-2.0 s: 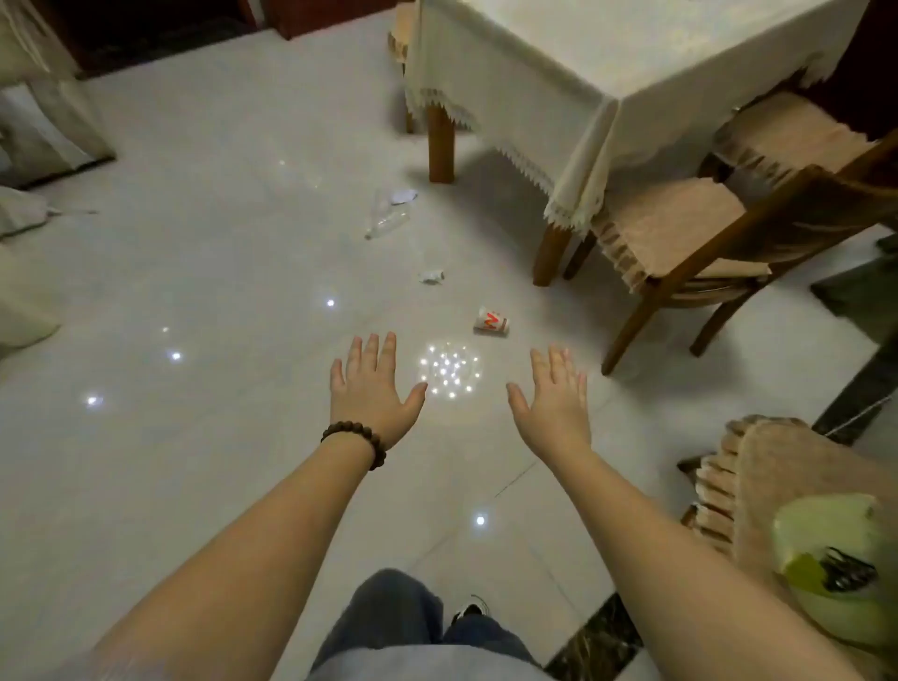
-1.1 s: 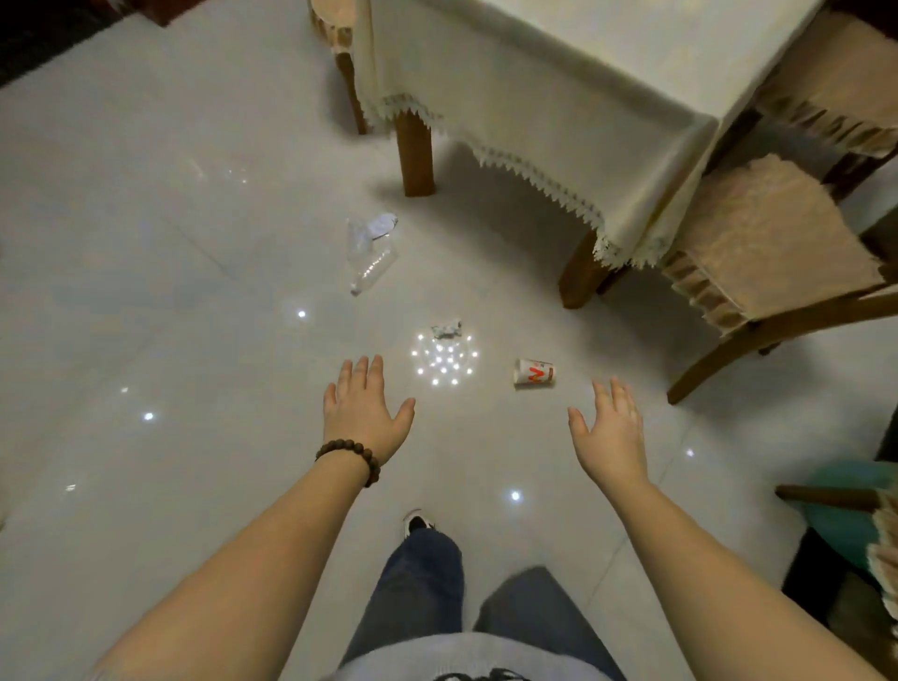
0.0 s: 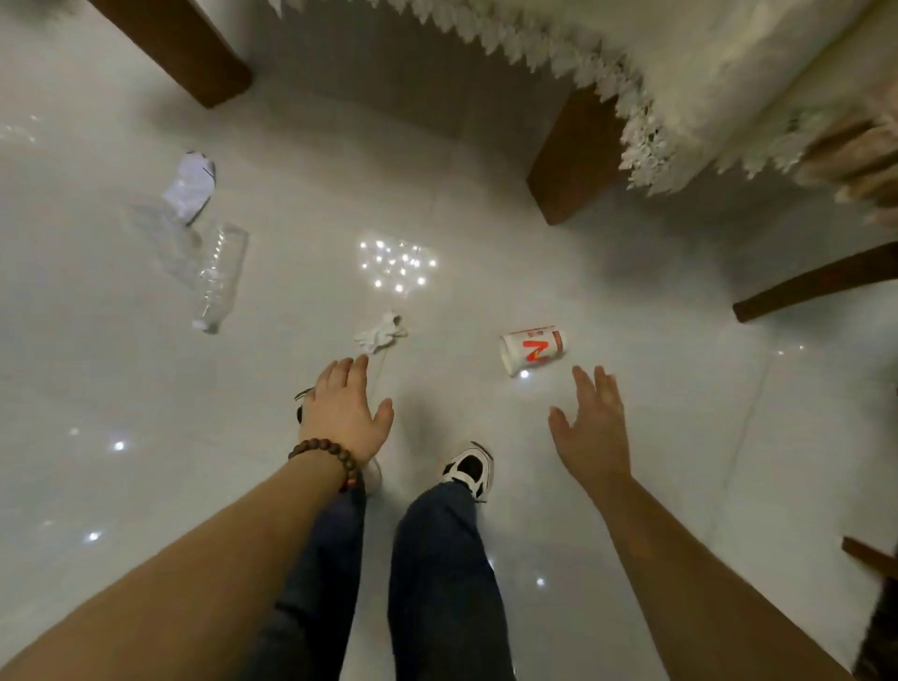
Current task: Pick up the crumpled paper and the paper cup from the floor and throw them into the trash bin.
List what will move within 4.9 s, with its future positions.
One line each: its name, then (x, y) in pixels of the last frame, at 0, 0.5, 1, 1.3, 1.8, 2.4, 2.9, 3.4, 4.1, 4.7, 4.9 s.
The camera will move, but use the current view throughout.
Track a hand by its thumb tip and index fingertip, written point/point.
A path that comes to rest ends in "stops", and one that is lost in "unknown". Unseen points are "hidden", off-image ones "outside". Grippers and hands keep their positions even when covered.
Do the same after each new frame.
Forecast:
crumpled white paper: (382, 334) (397, 328) (407, 308) (352, 241) outside hidden hidden hidden hidden hidden hidden
red and white paper cup: (532, 350) (520, 318) (506, 298) (468, 245) outside hidden hidden hidden hidden hidden hidden
left hand: (388, 395)/(359, 352) (406, 342)/(394, 315) (408, 309)/(398, 298) (356, 241)/(340, 229) outside unknown
right hand: (555, 407)/(579, 369) (507, 338)/(522, 297) (493, 312)/(520, 275) (435, 259)/(485, 208) outside unknown

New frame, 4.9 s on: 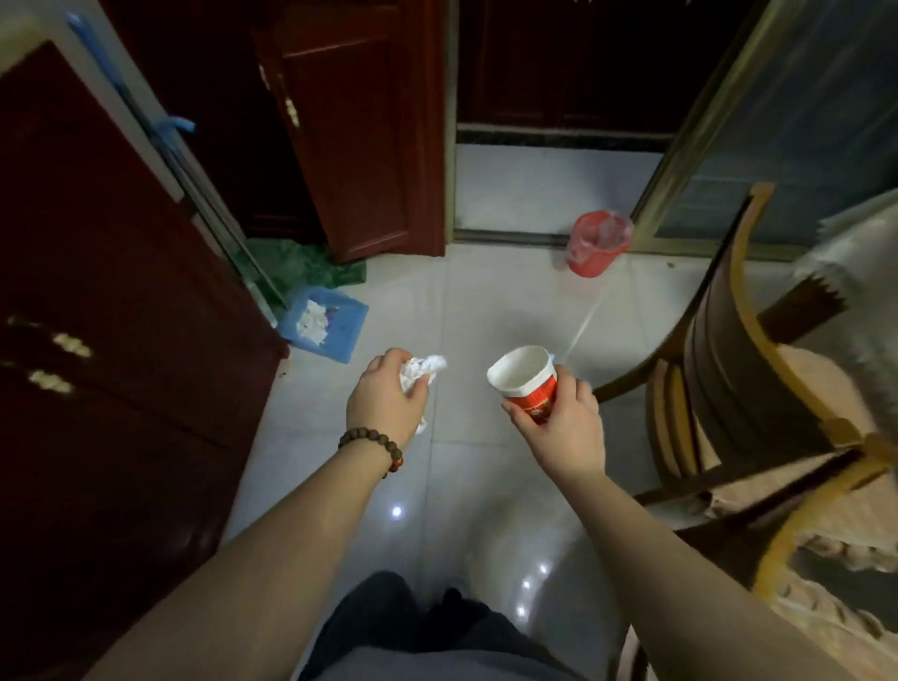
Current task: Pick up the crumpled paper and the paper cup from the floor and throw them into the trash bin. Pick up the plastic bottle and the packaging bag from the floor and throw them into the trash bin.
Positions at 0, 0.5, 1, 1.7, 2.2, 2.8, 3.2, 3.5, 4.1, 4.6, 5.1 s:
crumpled white paper: (421, 372) (458, 189) (534, 125) (614, 144) (611, 183) hidden hidden hidden hidden hidden hidden
red and white paper cup: (528, 382) (530, 235) (581, 178) (639, 176) (621, 205) (613, 203) (613, 203) hidden hidden hidden hidden
left hand: (422, 374)/(410, 362) (457, 189)/(452, 184) (533, 124)/(533, 120) (613, 143)/(613, 140) (612, 179)/(612, 179) (604, 174)/(603, 170) (638, 141)/(642, 137) (678, 126)/(691, 124) (657, 189)/(693, 197) (515, 321)/(554, 349) (484, 584)/(532, 643)
right hand: (507, 403)/(553, 368) (509, 226)/(544, 219) (564, 162)/(597, 163) (629, 159)/(654, 167) (614, 190)/(634, 200) (613, 193)/(636, 205) (647, 161)/(671, 175) (678, 142)/(703, 159) (602, 211)/(599, 242) (435, 318)/(400, 349) (362, 568)/(308, 622)

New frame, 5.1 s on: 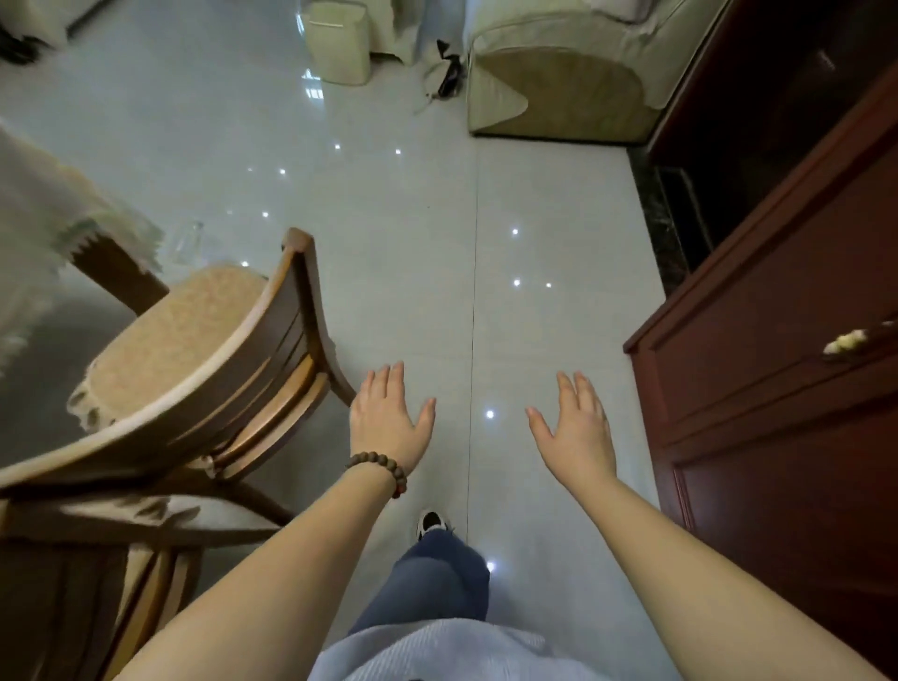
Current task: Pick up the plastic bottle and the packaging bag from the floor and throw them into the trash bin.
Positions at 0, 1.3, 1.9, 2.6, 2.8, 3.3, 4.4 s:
clear plastic bottle: (188, 241) (188, 241) (188, 241) (188, 241) (188, 241) (188, 241) (111, 175)
clear and white plastic packaging bag: hidden (207, 265) (207, 265) (207, 265) (207, 265) (207, 265) (135, 185)
left hand: (429, 393)/(394, 359) (337, 107)/(306, 112) (173, 65)/(144, 75) (102, 96)/(95, 118) (122, 132)/(122, 153) (198, 231)/(193, 256) (138, 183)/(131, 186)
right hand: (532, 404)/(564, 370) (386, 79)/(384, 65) (209, 38)/(200, 30) (85, 69)/(67, 73) (103, 106)/(88, 112) (173, 218)/(159, 222) (122, 164)/(105, 170)

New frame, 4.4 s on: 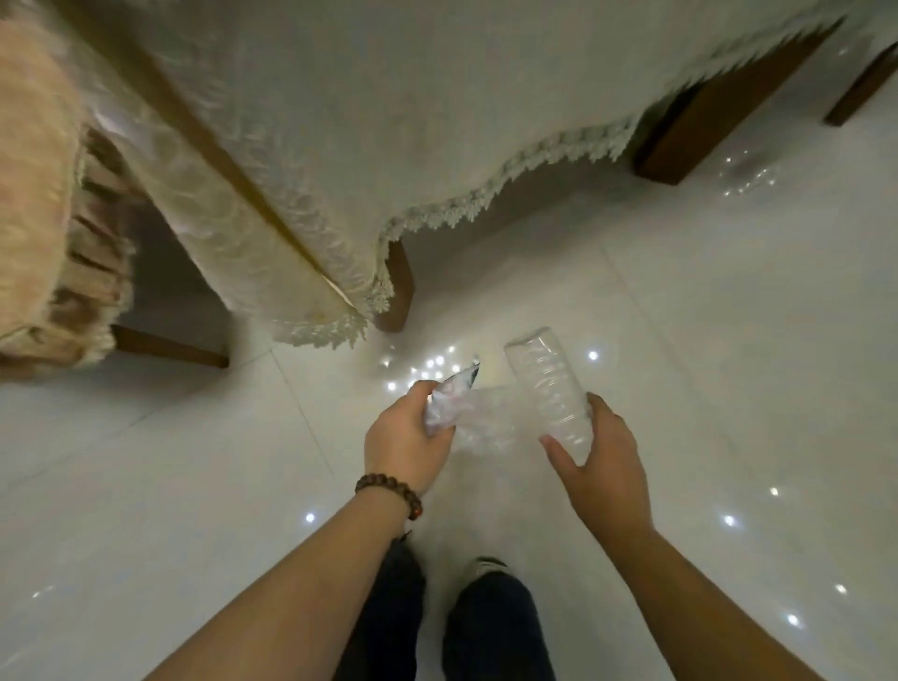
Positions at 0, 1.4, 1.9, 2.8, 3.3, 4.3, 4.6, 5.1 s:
clear plastic bottle: (551, 393) hidden hidden hidden outside outside outside outside
clear and white plastic packaging bag: (467, 406) hidden hidden hidden outside outside outside outside

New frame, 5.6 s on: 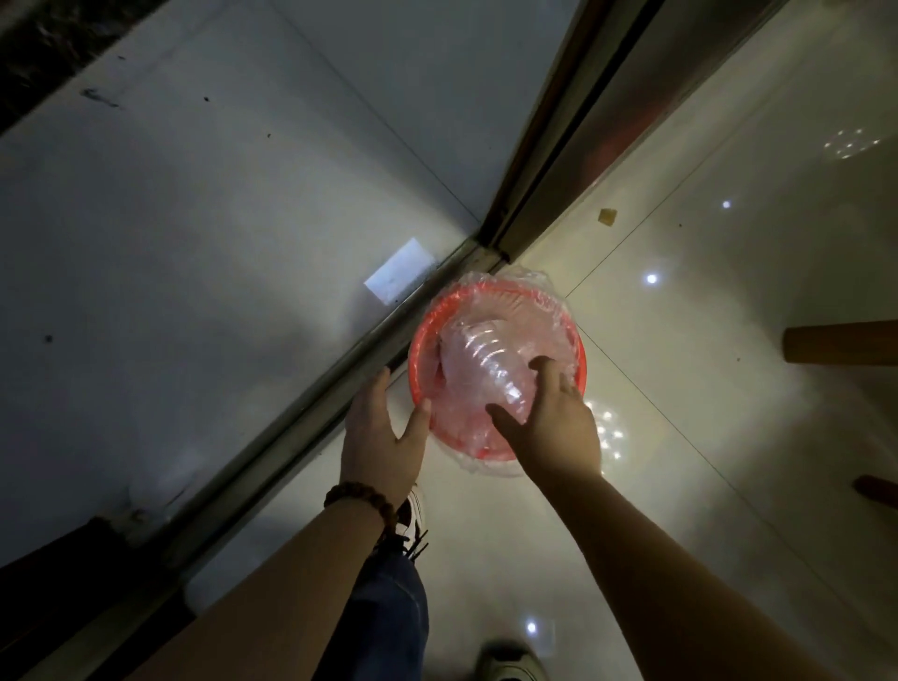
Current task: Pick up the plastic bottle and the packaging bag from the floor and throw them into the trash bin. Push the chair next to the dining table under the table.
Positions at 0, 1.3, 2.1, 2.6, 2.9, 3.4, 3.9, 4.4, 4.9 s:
clear plastic bottle: (498, 368) (517, 391) (517, 391) (517, 391) (517, 391) (517, 391) (517, 391) hidden hidden

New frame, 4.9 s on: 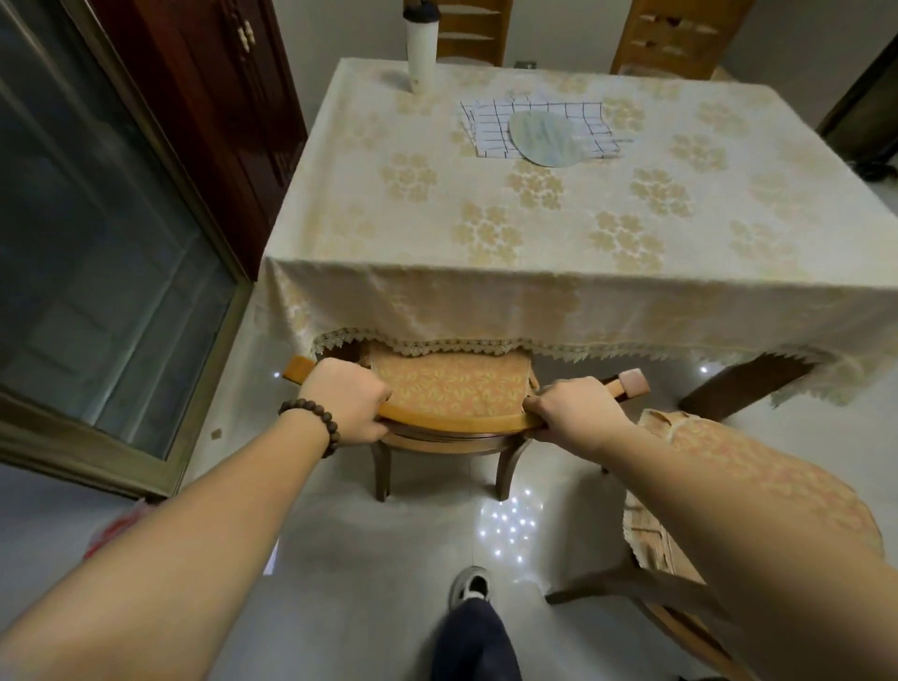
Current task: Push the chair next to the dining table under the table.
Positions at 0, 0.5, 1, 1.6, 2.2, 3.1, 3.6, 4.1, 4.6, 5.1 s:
wooden chair with peach cushion: (449, 407) (457, 355) (439, 330) (452, 325) stops
wooden chair with peach cushion: (765, 513) (765, 513) (765, 513) (765, 513) (765, 513) (765, 513) (765, 513) (765, 513) outside outside
left hand: (389, 417)/(366, 405) (413, 326)/(393, 316) (396, 283)/(372, 272) (422, 273)/(409, 242) (421, 272)/(413, 235) (623, 507)/(627, 457) outside outside outside outside
right hand: (529, 424)/(537, 417) (527, 322)/(533, 320) (492, 284)/(497, 281) (486, 261)/(503, 247) (485, 255)/(503, 233) (662, 558)/(704, 547) outside outside outside outside

